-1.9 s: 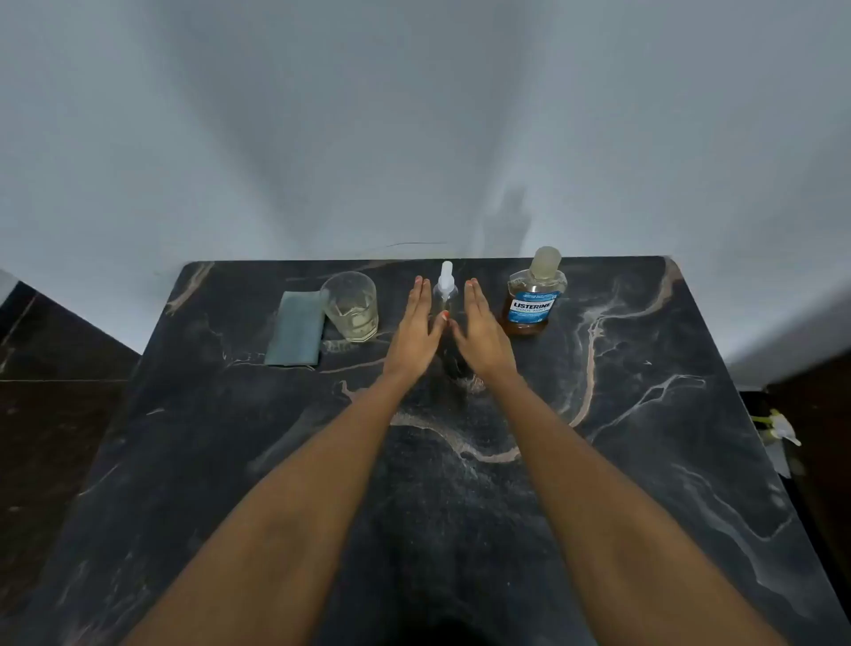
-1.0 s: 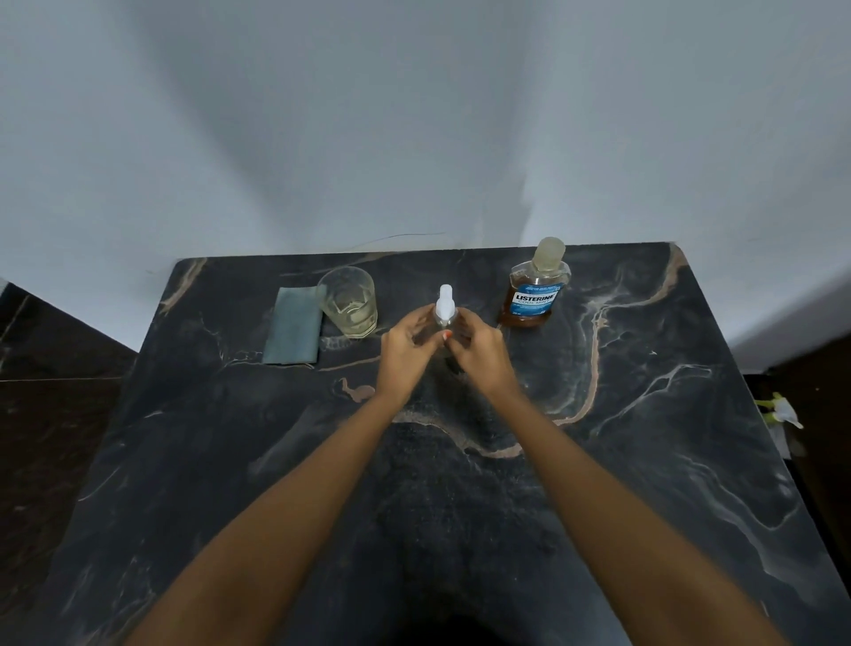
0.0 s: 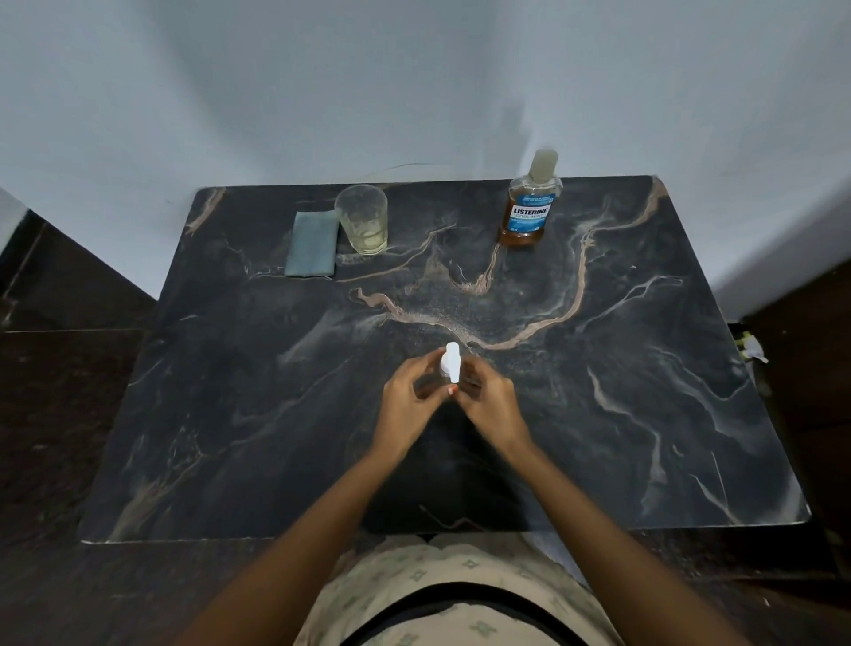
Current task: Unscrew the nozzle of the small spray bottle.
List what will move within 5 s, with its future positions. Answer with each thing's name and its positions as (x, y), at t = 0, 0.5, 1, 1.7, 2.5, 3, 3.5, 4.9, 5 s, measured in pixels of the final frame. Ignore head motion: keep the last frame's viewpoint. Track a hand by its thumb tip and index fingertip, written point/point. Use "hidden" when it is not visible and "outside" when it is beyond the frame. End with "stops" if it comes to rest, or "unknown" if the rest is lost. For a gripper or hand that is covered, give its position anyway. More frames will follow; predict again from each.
white pump nozzle with tube: (451, 362) (449, 372) (450, 369) (452, 366) (447, 362) (452, 366) (451, 364) (533, 333) (553, 338)
right hand: (450, 392)/(452, 360) (465, 401)/(460, 356) (435, 374)/(447, 355) (436, 383)/(444, 348) (443, 377)/(442, 352) (446, 381)/(444, 354) (443, 382)/(457, 342) (522, 336)/(536, 317) (543, 339)/(557, 323)

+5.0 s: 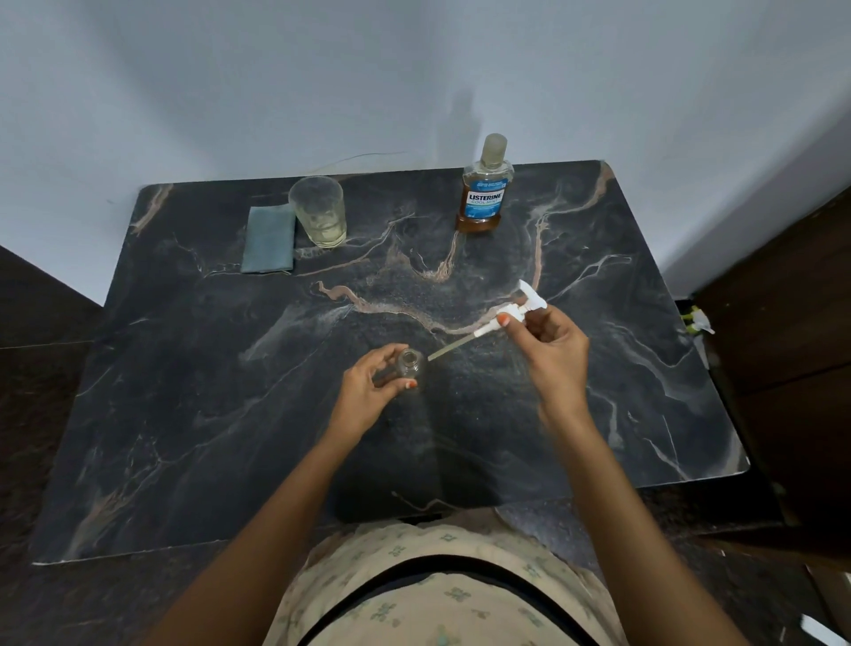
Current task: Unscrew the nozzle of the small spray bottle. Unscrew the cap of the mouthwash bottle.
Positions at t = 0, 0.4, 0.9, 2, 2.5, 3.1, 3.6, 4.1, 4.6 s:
white pump nozzle with tube: (508, 314) (552, 387) (546, 404) stops
Listerine mouthwash bottle: (484, 196) (484, 196) (484, 196) (484, 196) (485, 194) (500, 247) (510, 337) (509, 349) (506, 353)
translucent mouthwash cap: (493, 149) (493, 149) (493, 149) (493, 149) (493, 151) (511, 204) (524, 304) (521, 324) (529, 322)
left hand: (413, 386)/(407, 348) (415, 378)/(408, 342) (417, 381)/(408, 339) (453, 236)/(441, 206) (474, 194)/(467, 167) (486, 248)/(485, 223) (500, 345)/(493, 315) (500, 362)/(493, 329) (514, 356)/(501, 318)
right hand: (499, 317)/(512, 301) (550, 375)/(573, 375) (542, 390)/(557, 400) (488, 232)/(500, 217) (489, 199)/(503, 175) (505, 254)/(516, 224) (514, 347)/(526, 312) (510, 366)/(523, 329) (500, 335)/(511, 306)

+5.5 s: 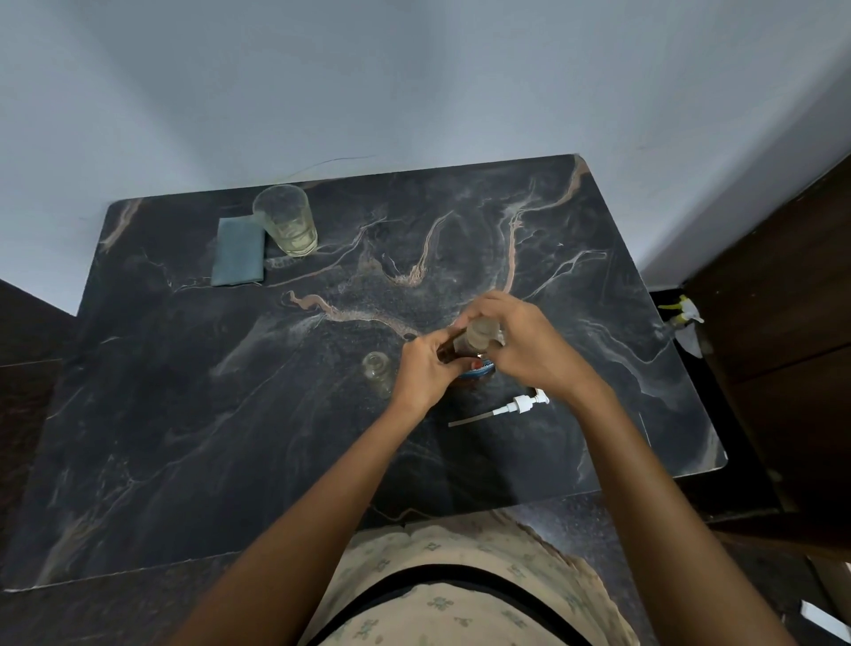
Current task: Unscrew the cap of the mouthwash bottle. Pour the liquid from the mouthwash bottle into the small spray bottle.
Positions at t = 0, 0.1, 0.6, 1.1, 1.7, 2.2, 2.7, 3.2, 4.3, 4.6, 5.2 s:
small clear bottle: (378, 372) (378, 372) (378, 372) (378, 372) (378, 372) (378, 372) (378, 372) (378, 372) (385, 353) (386, 332) (377, 331)
Listerine mouthwash bottle: (472, 358) (472, 358) (471, 359) (475, 354) (475, 353) (475, 352) (476, 351) (474, 353) (469, 325) (471, 296) (475, 286)
translucent mouthwash cap: (483, 332) (484, 329) (483, 330) (512, 303) (570, 360) stops
left hand: (477, 363)/(466, 328) (476, 361)/(466, 323) (477, 361)/(466, 324) (477, 364)/(464, 324) (475, 366)/(462, 323) (475, 365)/(461, 324) (477, 366)/(466, 325) (421, 334)/(417, 294) (402, 365)/(395, 321) (409, 351)/(395, 299) (403, 357)/(382, 300)
right hand: (478, 348)/(458, 329) (467, 343)/(458, 314) (465, 340)/(461, 307) (503, 306)/(500, 281) (559, 362)/(567, 344) (559, 370)/(576, 353) (479, 388)/(493, 333) (462, 374)/(477, 331) (449, 348)/(469, 303) (453, 323)/(471, 274) (460, 303)/(455, 260)

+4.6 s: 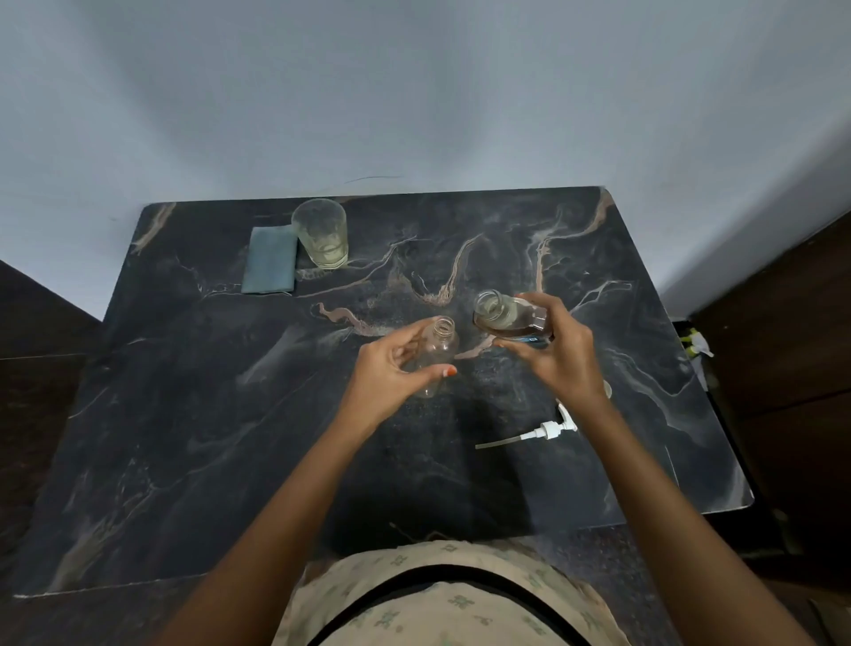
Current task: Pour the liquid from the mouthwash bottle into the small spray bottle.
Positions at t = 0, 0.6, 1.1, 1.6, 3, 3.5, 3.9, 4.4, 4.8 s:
Listerine mouthwash bottle: (516, 321) (525, 311) (528, 299) (533, 289) (539, 279) (540, 278) stops
left hand: (454, 372)/(443, 319) (448, 378)/(430, 320) (444, 377)/(423, 318) (447, 373)/(432, 318) (449, 371)/(434, 324) (451, 371)/(435, 327) stops
right hand: (494, 346)/(515, 300) (505, 327)/(505, 285) (509, 308)/(506, 274) (513, 298)/(509, 264) (522, 289)/(515, 257) (524, 286)/(517, 257) stops

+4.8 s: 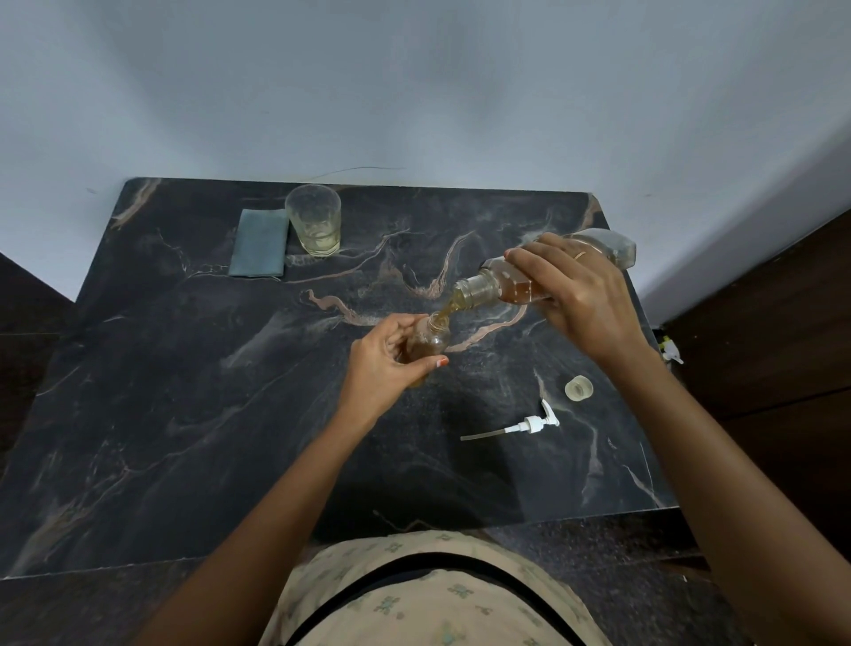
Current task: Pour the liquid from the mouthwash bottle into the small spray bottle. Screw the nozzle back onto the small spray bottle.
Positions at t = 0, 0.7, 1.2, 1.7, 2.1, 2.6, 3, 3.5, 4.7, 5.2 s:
small clear bottle: (423, 342) (426, 342) (428, 340) (432, 341) (436, 342) (437, 343) (420, 346) (400, 348) (407, 352) (406, 352)
Listerine mouthwash bottle: (543, 270) (544, 269) (545, 268) (540, 279) (541, 287) (520, 311) (500, 331) (489, 340) (494, 335) (494, 335)
left hand: (444, 363)/(430, 321) (446, 363)/(434, 320) (449, 363)/(434, 321) (451, 364)/(438, 321) (453, 367)/(438, 325) (455, 369)/(440, 325) (435, 367)/(421, 324) (414, 368)/(404, 331) stops
right hand: (525, 278)/(517, 251) (527, 277)/(520, 249) (529, 275)/(519, 248) (526, 284)/(514, 259) (528, 292)/(517, 263) (501, 325)/(505, 283) (481, 346)/(503, 306) (477, 367)/(486, 327) (523, 390)/(528, 378) (535, 407)/(528, 430)

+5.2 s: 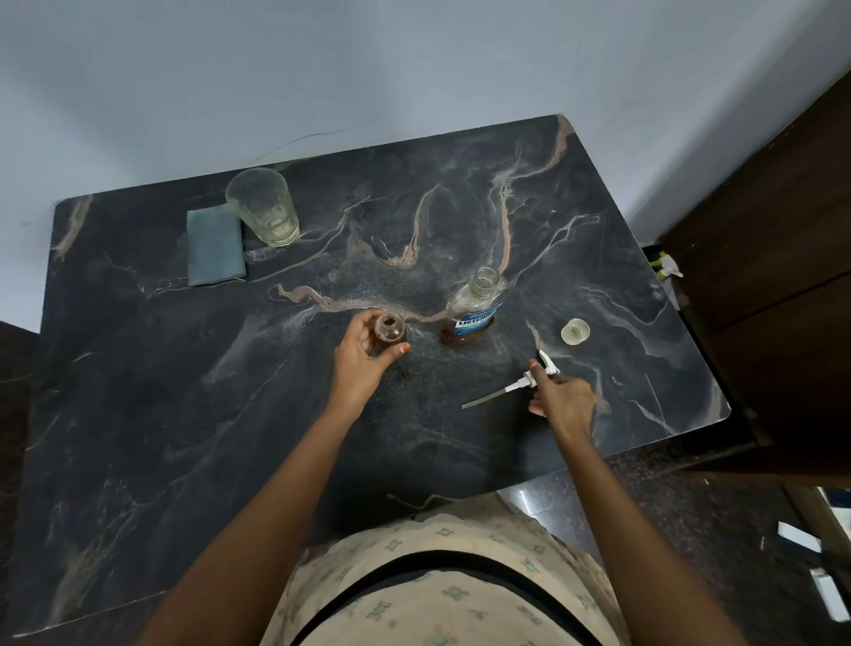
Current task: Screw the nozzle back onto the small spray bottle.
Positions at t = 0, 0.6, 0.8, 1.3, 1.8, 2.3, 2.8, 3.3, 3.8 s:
white pump nozzle with tube: (528, 380) (516, 358) (488, 309) (408, 266) (380, 309) (381, 314) (386, 314) (391, 315) (384, 321)
right hand: (533, 361)/(529, 386) (519, 342)/(520, 355) (493, 290)/(505, 305) (403, 270)/(418, 258) (387, 313)/(385, 290) (377, 328)/(392, 308) (389, 333)/(393, 310) (377, 334)/(390, 305) (381, 335)/(386, 306)

